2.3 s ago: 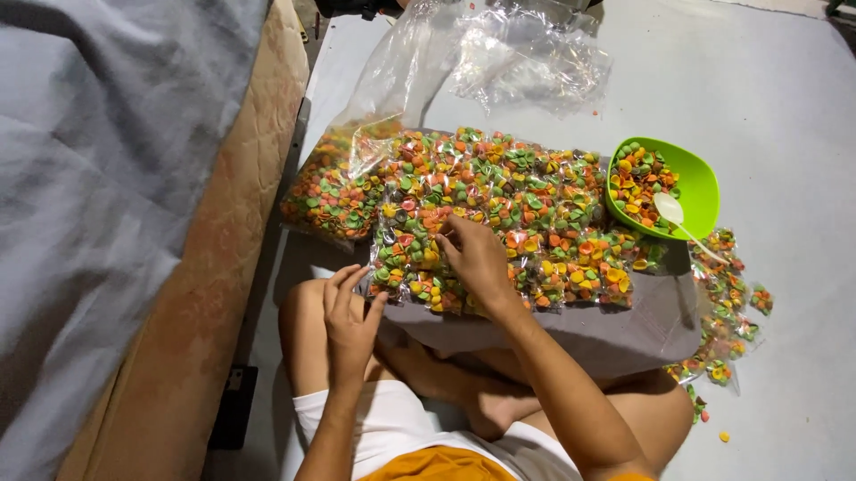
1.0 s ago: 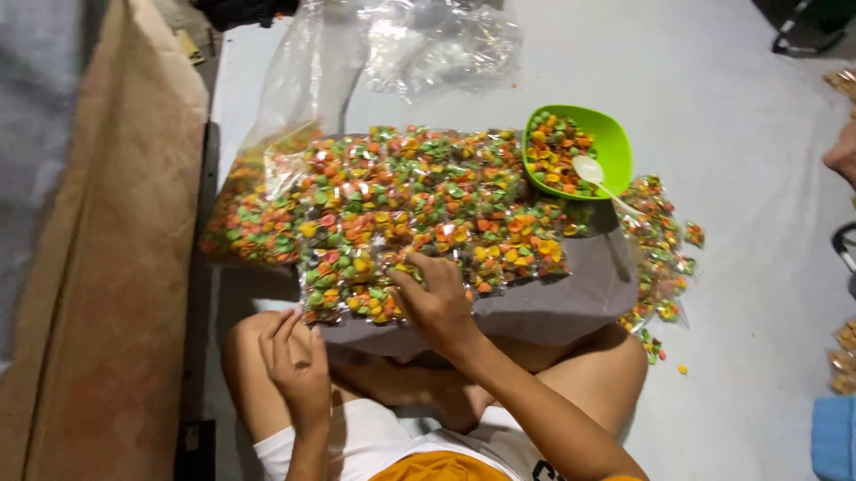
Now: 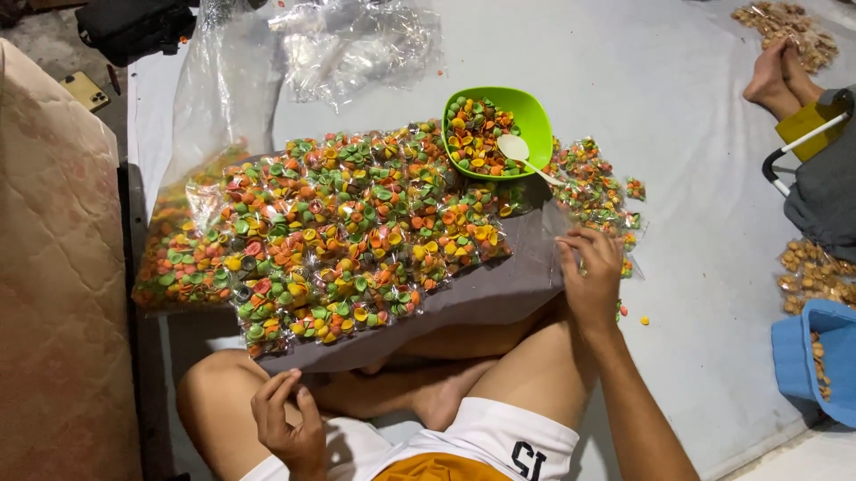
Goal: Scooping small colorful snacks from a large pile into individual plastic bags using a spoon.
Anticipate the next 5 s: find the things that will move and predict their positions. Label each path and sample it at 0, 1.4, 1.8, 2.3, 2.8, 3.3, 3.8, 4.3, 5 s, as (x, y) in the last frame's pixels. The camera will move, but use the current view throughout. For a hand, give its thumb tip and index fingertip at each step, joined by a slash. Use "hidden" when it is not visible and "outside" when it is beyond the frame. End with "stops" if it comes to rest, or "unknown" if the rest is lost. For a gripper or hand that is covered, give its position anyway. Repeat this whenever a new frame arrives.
small clear plastic bag: (563, 232) (407, 359) (420, 345) (435, 334) (425, 340) (420, 343) (419, 341) (413, 337) (397, 342)
left hand: (303, 391)/(297, 376) (404, 340)/(404, 338) (411, 342)/(416, 326) (417, 361)/(418, 342) (404, 355)/(405, 347) (403, 352)/(404, 351) (399, 351)/(402, 347) (390, 346)/(392, 346) (364, 355)/(365, 357)
right hand: (558, 248)/(560, 242) (435, 343)/(411, 339) (422, 362)/(420, 351) (457, 326)/(463, 325) (448, 337)/(453, 338) (443, 337)/(453, 343) (449, 325)/(440, 339) (440, 338)/(437, 338) (526, 191)/(527, 177)

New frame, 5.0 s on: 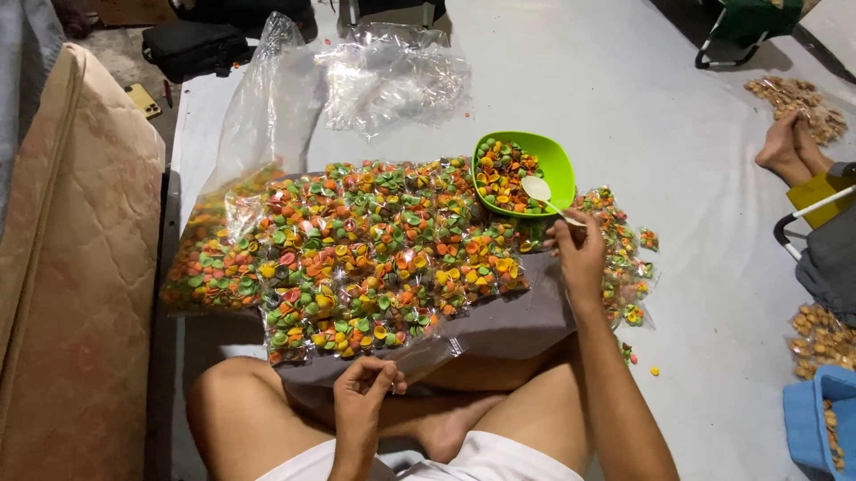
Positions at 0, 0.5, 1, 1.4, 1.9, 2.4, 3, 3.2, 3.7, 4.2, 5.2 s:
white plastic spoon: (548, 200) (564, 155) (561, 171) (562, 178) (558, 181) (556, 185) (540, 234) (525, 266) (512, 303) (504, 325) (496, 326)
small clear plastic bag: (424, 358) (423, 358) (422, 358) (423, 361) (424, 361) (425, 355) (419, 318) (421, 317) (436, 324) (446, 331) (444, 332)
left hand: (391, 368)/(391, 370) (390, 368)/(391, 370) (390, 369)/(390, 370) (390, 372)/(390, 374) (390, 371)/(390, 373) (390, 366)/(393, 367) (396, 326)/(399, 325) (402, 330)/(405, 328) (419, 332)/(427, 319) (448, 344)/(444, 321) (440, 334)/(439, 319)
right hand: (559, 223)/(560, 211) (592, 171)/(583, 161) (601, 181)/(588, 176) (607, 184)/(596, 182) (606, 189)/(597, 185) (607, 195)/(598, 187) (624, 219)/(610, 219) (611, 242)/(593, 244) (586, 295)/(561, 303) (563, 322)/(542, 329) (543, 332)/(529, 333)

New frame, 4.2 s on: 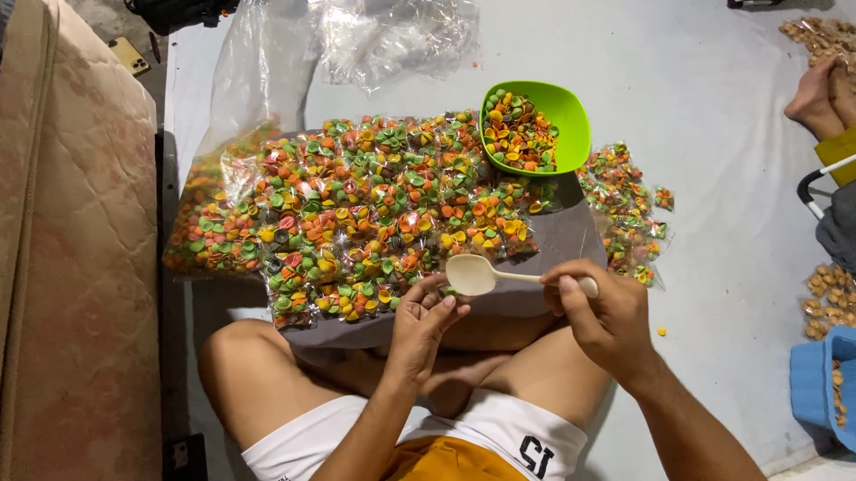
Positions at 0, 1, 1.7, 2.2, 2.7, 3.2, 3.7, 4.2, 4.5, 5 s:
white plastic spoon: (504, 277) (494, 279) (493, 283) (498, 281) (609, 146) (576, 153) (571, 147) (591, 146) (590, 147) (581, 147)
small clear plastic bag: (448, 287) (446, 287) (443, 291) (445, 291) (438, 290) (427, 289) stops
left hand: (449, 300)/(445, 277) (441, 290)/(440, 275) (444, 291)/(443, 276) (434, 289)/(440, 279) (419, 291)/(427, 276) (417, 297)/(422, 282) (408, 292)/(418, 277) (408, 291)/(412, 277) stops
right hand: (567, 275)/(545, 283) (546, 285)/(531, 286) (543, 289)/(529, 289) (556, 279)/(537, 286) (675, 148)/(659, 146) (627, 146)/(616, 147) (627, 145)/(616, 142) (653, 150)/(641, 143) (660, 143)/(642, 144) (650, 145)/(635, 145)

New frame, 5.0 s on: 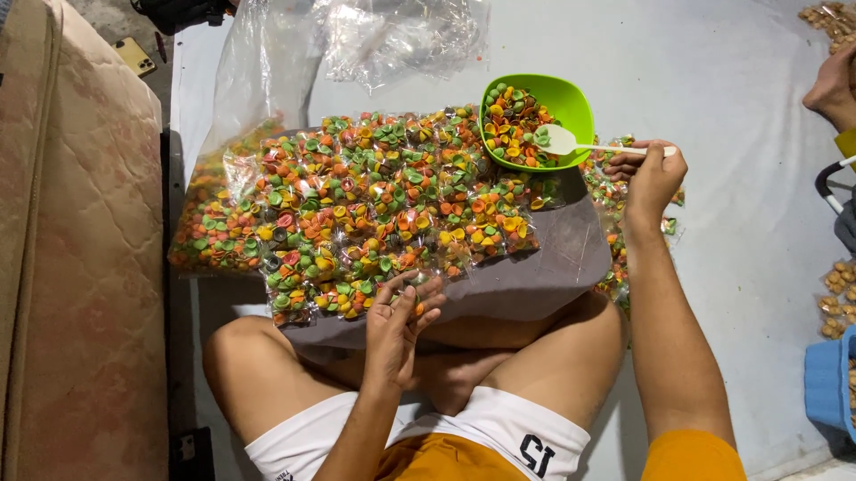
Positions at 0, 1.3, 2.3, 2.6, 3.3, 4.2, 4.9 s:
white plastic spoon: (586, 146) (513, 263) (536, 251) (608, 144) (573, 153) (579, 158) (581, 154)
small clear plastic bag: (424, 294) (436, 285) (441, 288) (441, 286) (435, 290) (426, 290) (424, 290)
left hand: (409, 288)/(413, 275) (415, 291)/(422, 275) (432, 292)/(437, 277) (431, 290)/(435, 276) (424, 292)/(429, 278) (416, 294)/(421, 278) (412, 294)/(418, 279)
right hand: (657, 143)/(642, 142) (583, 255)/(558, 260) (622, 244)/(592, 258) (675, 140)/(657, 143) (637, 150)/(624, 151) (644, 159)/(632, 152) (651, 155)/(639, 148)

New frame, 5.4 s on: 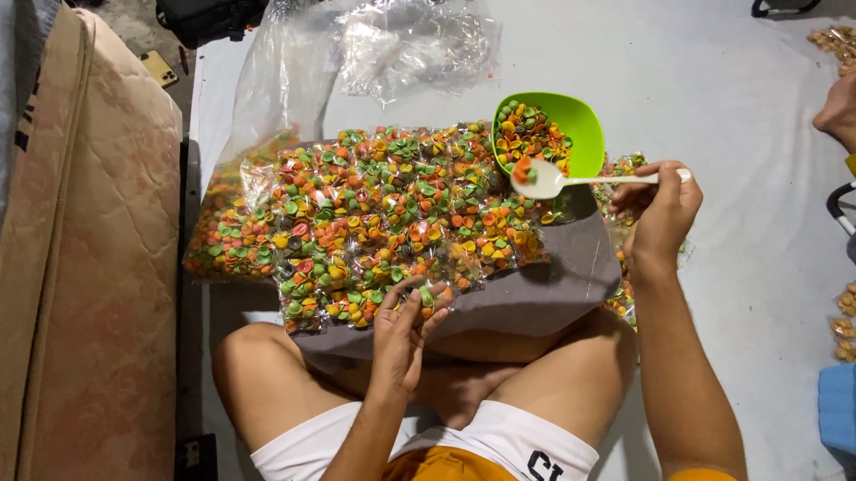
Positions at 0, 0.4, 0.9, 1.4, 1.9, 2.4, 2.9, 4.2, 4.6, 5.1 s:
white plastic spoon: (576, 180) (525, 235) (501, 262) (494, 281) (491, 282) (487, 281) (593, 176) (584, 160) (590, 157) (538, 212)
small clear plastic bag: (433, 290) (431, 293) (438, 290) (440, 293) (439, 294) (436, 292) (433, 298) (435, 308) (435, 299) (430, 280)
left hand: (414, 293)/(418, 278) (407, 293)/(414, 279) (412, 295)/(422, 281) (429, 298)/(433, 282) (428, 297)/(434, 282) (431, 299)/(431, 282) (429, 301)/(428, 287) (429, 310)/(431, 296) (420, 297)/(427, 287) (418, 286)/(422, 270)
right hand: (662, 171)/(650, 171) (614, 199)/(591, 214) (575, 257)/(550, 261) (564, 268)/(540, 280) (563, 269)/(538, 281) (552, 266)/(529, 280) (683, 166)/(656, 165) (650, 160)/(634, 161) (668, 159)/(650, 156) (639, 180)/(616, 193)

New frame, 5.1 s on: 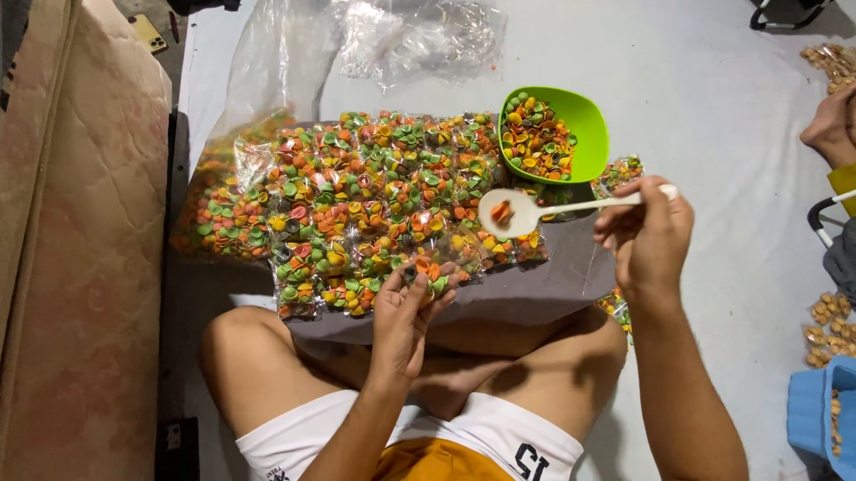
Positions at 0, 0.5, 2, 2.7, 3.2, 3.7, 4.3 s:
white plastic spoon: (551, 208) (538, 227) (519, 264) (505, 274) (586, 177) (577, 165) (577, 165)
small clear plastic bag: (433, 271) (432, 275) (438, 280) (432, 279) (431, 279) (429, 281) (447, 309)
left hand: (421, 276)/(425, 261) (423, 288)/(422, 265) (432, 287)/(428, 274) (443, 286)/(432, 265) (415, 282)/(417, 265) (422, 286)/(418, 270) (448, 316)/(438, 294)
right hand: (652, 182)/(628, 194) (638, 203)/(608, 217) (601, 257)/(567, 267) (576, 262)/(549, 271) (652, 188)/(640, 185) (585, 261)/(574, 256) (466, 315)/(462, 312)

